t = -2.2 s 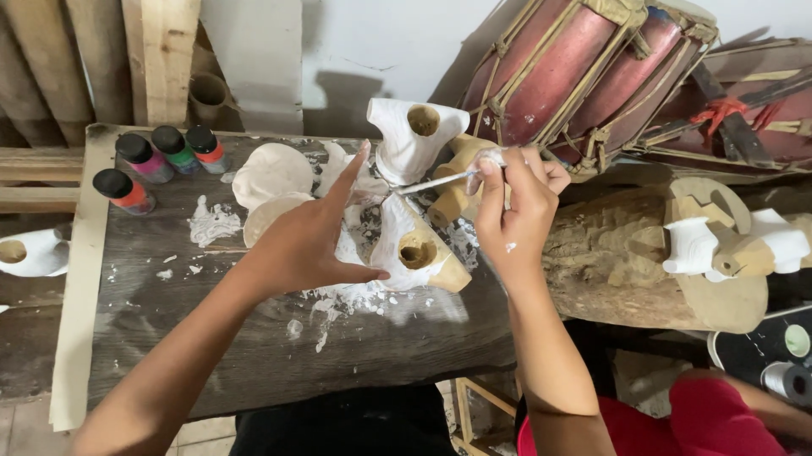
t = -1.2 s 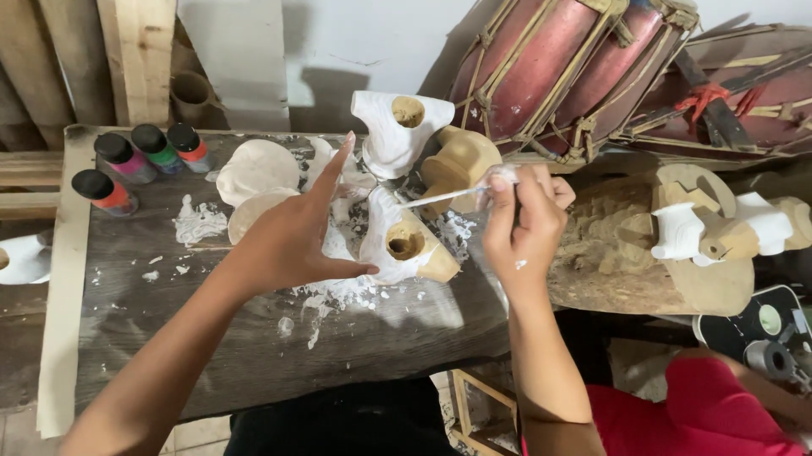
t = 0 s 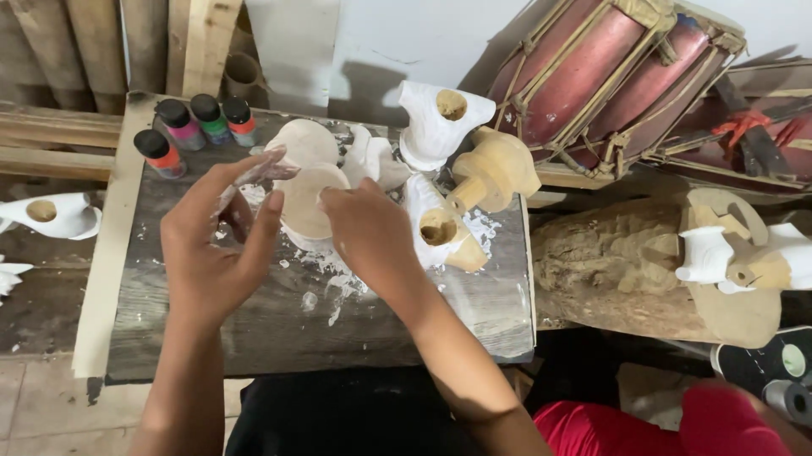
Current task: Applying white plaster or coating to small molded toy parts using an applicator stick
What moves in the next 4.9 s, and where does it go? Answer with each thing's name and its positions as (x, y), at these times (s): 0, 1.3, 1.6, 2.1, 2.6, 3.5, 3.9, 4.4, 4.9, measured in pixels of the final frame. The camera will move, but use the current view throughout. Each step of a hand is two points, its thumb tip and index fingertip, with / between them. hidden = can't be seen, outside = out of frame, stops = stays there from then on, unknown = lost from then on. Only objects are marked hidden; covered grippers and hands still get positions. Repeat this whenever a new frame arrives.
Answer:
thin plaster-coated applicator stick: hidden (527, 244) (518, 256) (523, 258) (494, 272) (515, 276) (508, 287) stops
left hand: (277, 192)/(275, 156) (328, 243)/(338, 221) (403, 266)/(415, 237) (424, 254)/(429, 199) (416, 239)/(421, 179) (429, 235)/(435, 180) (421, 237)/(430, 180) (407, 240)/(419, 183) (408, 237)/(418, 182)
right hand: (334, 205)/(337, 223) (606, 247)/(580, 251) (590, 259)/(563, 263) (592, 273)/(568, 272) (552, 285)/(530, 281) (580, 295)/(555, 295) (569, 307)/(540, 298) (559, 317)/(539, 304) (551, 319)/(534, 303)

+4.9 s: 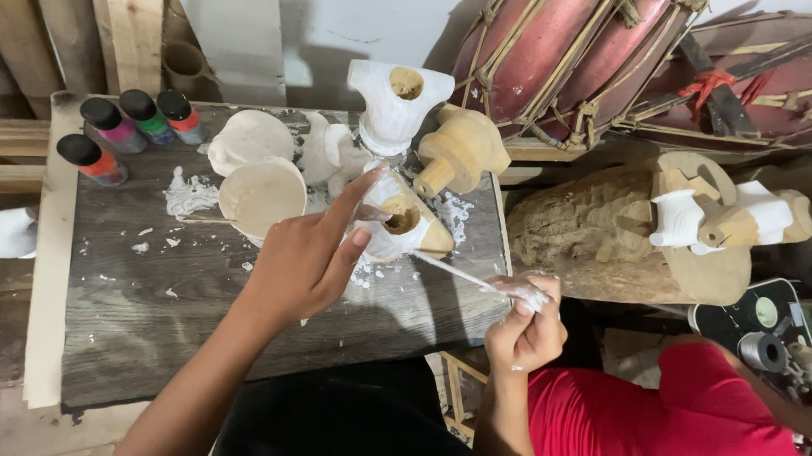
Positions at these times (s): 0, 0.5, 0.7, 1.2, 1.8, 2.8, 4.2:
thin plaster-coated applicator stick: (475, 280) (463, 281) (466, 279) (453, 282) (463, 277) (454, 267) (433, 258)
left hand: (366, 232)/(374, 171) (367, 233)/(375, 175) (364, 233)/(372, 173) (358, 237)/(366, 174) (336, 239)/(349, 175) (320, 239)/(332, 177) (319, 250)/(327, 188)
right hand: (522, 303)/(506, 287) (514, 300)/(495, 290) (518, 301)/(497, 288) (498, 299)/(483, 288) (503, 300)/(485, 283) (491, 285)/(472, 269) (468, 274)/(454, 257)

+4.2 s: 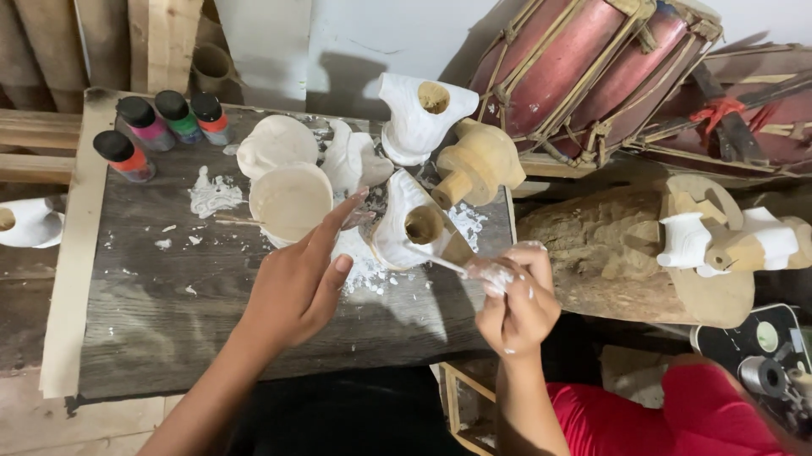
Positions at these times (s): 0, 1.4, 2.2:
thin plaster-coated applicator stick: (457, 269) (455, 181) (361, 176)
left hand: (347, 256)/(355, 196) (351, 250)/(357, 195) (293, 255)/(299, 198)
right hand: (491, 287)/(476, 269) (497, 181)/(480, 192) (406, 160)/(384, 161)

